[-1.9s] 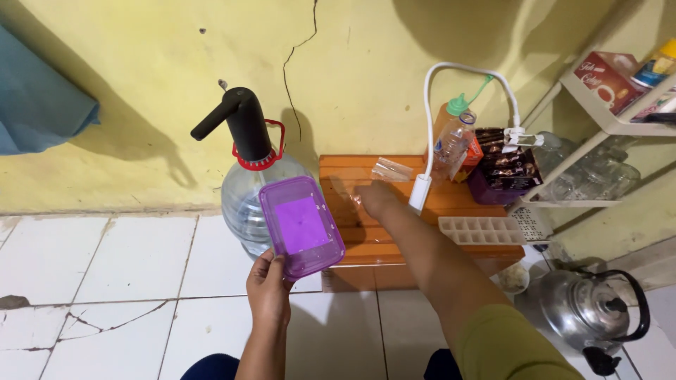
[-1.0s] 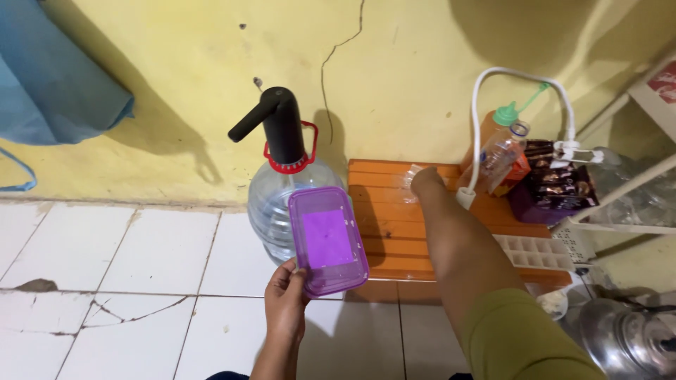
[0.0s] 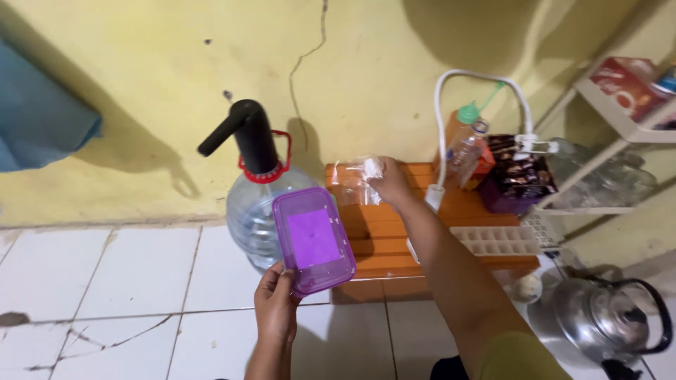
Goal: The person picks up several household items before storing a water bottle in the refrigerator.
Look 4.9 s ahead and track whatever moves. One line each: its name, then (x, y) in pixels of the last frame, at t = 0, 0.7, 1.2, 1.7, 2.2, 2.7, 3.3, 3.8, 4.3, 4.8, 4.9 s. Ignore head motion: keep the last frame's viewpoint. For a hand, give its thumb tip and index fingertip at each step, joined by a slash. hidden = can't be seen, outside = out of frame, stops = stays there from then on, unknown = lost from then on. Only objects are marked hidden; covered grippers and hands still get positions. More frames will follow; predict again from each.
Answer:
purple plastic container: (314, 240) (451, 255) (458, 254) (454, 251) (437, 251) (379, 260) (370, 261) (359, 261) (350, 264) (351, 255) (355, 248)
clear plastic wrapper: (353, 186) (508, 194) (496, 199) hidden hidden hidden hidden hidden hidden hidden hidden
clear plastic wrapper: (359, 171) (515, 192) (508, 197) hidden hidden hidden hidden hidden hidden hidden hidden
white gooseneck phone holder: (452, 73) (452, 73) (452, 73) (452, 73) (452, 73) (452, 73) (452, 73) (472, 72) (507, 41) outside (480, 40)
white ice cube tray: (493, 241) (493, 241) (493, 241) (493, 241) (482, 244) (490, 237) (508, 239) (532, 230) stops
left hand: (287, 270)/(293, 261) (412, 271)/(421, 264) (423, 272)/(429, 266) (420, 270)/(428, 264) (401, 274)/(409, 266) (345, 289)/(353, 277) (336, 291)/(343, 281) (326, 293)/(335, 281) (317, 300)/(326, 288) (316, 288)/(326, 279) (319, 281)/(330, 271)
right hand: (368, 178)/(372, 160) (525, 194)/(520, 186) (511, 206)/(499, 195) (505, 212)/(495, 193) (497, 234)/(492, 209) (508, 254)/(503, 219) (494, 229)/(495, 199) (427, 204)/(435, 194) (425, 167)/(437, 159) (441, 183)/(452, 174) (443, 202)/(453, 189)

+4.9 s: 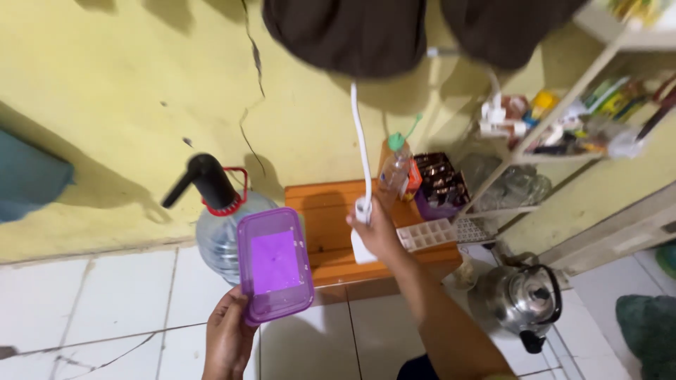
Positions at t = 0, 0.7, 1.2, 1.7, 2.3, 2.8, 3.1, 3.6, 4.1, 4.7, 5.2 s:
purple plastic container: (275, 264) (294, 252) (348, 260) outside hidden hidden hidden outside outside outside (302, 286)
white gooseneck phone holder: (354, 90) hidden hidden hidden hidden hidden hidden hidden hidden hidden (377, 226)
left hand: (241, 295)/(253, 286) (232, 271)/(248, 268) (272, 301)/(292, 285) outside unknown
right hand: (348, 218)/(356, 207) outside/(465, 346) outside unknown

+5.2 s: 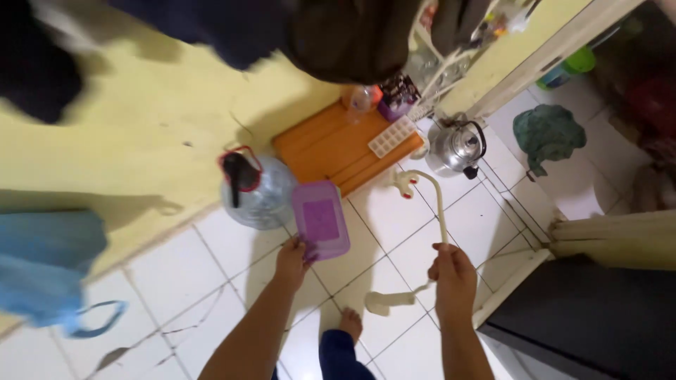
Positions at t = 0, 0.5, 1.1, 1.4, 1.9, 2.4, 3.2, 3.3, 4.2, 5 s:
purple plastic container: (320, 220) (331, 186) (321, 184) stops
white gooseneck phone holder: (440, 216) (426, 193) (387, 199) (295, 248) outside hidden hidden hidden hidden hidden
left hand: (304, 242)/(306, 232) (321, 205)/(321, 203) (334, 230)/(320, 216) (272, 265)/(217, 225) outside unknown
right hand: (444, 246)/(433, 247) (428, 209)/(421, 212) (397, 216)/(388, 219) (329, 255)/(326, 257) unknown

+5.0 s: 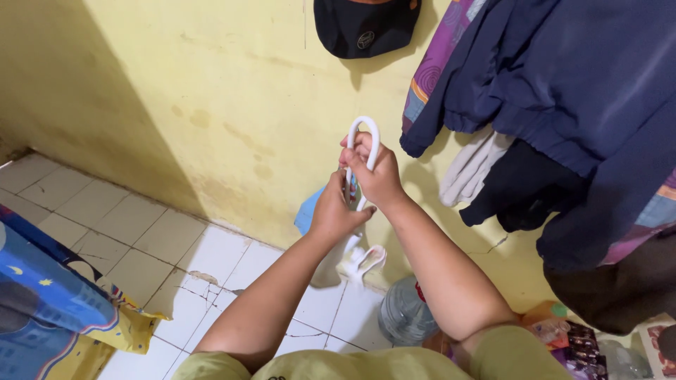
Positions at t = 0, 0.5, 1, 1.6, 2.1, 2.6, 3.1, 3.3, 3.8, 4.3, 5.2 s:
white gooseneck phone holder: (363, 120) (372, 121) (293, 129) (377, 201) (345, 215) (325, 211) (321, 220) (305, 213) (311, 190) (301, 192) (343, 189)
blue tote bag: (309, 213) (309, 213) (309, 213) (328, 203) (319, 196) (287, 202) (296, 199) (315, 181) (336, 191) (336, 153) (314, 150)
left hand: (375, 213)/(348, 176) (368, 197)/(365, 190) (349, 158)/(362, 164) (339, 251)/(316, 248) (315, 256)/(320, 263) (283, 240)/(289, 244) (280, 226)/(287, 229) (304, 216)/(312, 217) (322, 202)/(330, 197) (321, 211)/(333, 210) (315, 184)/(321, 177)
right hand: (343, 153)/(341, 146) (351, 140)/(349, 158) (347, 204)/(344, 167) (388, 238)/(391, 241) (344, 234)/(344, 237) (320, 202)/(312, 210) (320, 214)/(315, 219) (321, 210)/(315, 216) (331, 200)/(335, 202) (298, 200)/(309, 192) (349, 194)/(353, 186)

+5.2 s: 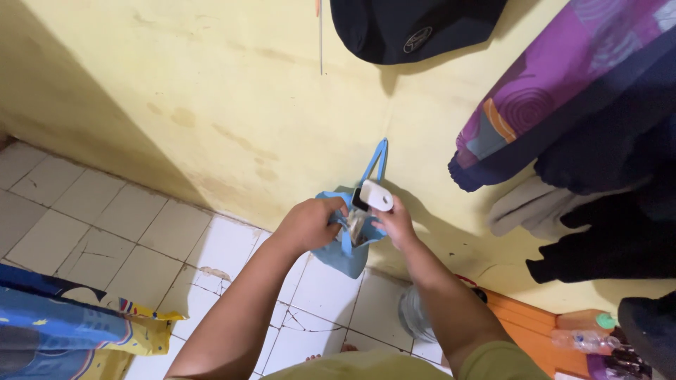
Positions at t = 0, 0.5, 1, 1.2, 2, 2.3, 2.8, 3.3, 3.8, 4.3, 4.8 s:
white gooseneck phone holder: (367, 206) (368, 197) (335, 212) (337, 223) (398, 201) stops
blue tote bag: (346, 243) (345, 241) (337, 246) (345, 252) (368, 221) (367, 218) (374, 216) (372, 217) (370, 218) (370, 217) (372, 207)
left hand: (336, 226)/(344, 215) (328, 235)/(335, 224) (323, 240)/(332, 230) (318, 236)/(326, 227) (387, 145)/(384, 135) (381, 131)/(379, 128) (381, 139)/(379, 138) (390, 135)/(396, 134) (387, 135)/(392, 134) (387, 145)/(400, 133) (427, 256)/(437, 245)
right hand: (374, 210)/(377, 197) (375, 191)/(384, 178) (331, 221)/(344, 195) (339, 225)/(342, 210) (393, 154)/(394, 154) (399, 137)/(403, 138) (395, 142)/(401, 142) (387, 149)/(394, 142) (397, 137)/(402, 140) (396, 166)/(405, 154) (449, 280)/(454, 277)

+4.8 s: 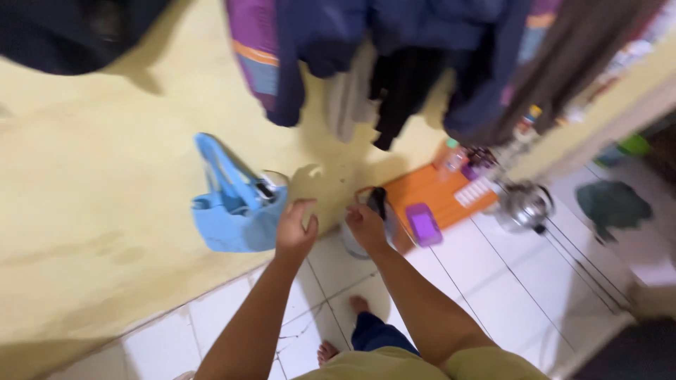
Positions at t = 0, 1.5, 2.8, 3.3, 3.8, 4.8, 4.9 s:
white ice cube tray: (473, 191) (473, 191) (470, 192) (455, 201) (433, 199) hidden hidden
left hand: (313, 215)/(312, 200) (486, 255)/(483, 253) (453, 211)/(452, 205) (455, 220)/(452, 222) (442, 210)/(438, 212) unknown
right hand: (348, 213)/(350, 208) (553, 270)/(544, 268) (474, 207)/(474, 193) (464, 209)/(460, 196) (452, 216)/(445, 208) (452, 213)/(447, 201) (451, 213)/(445, 202)

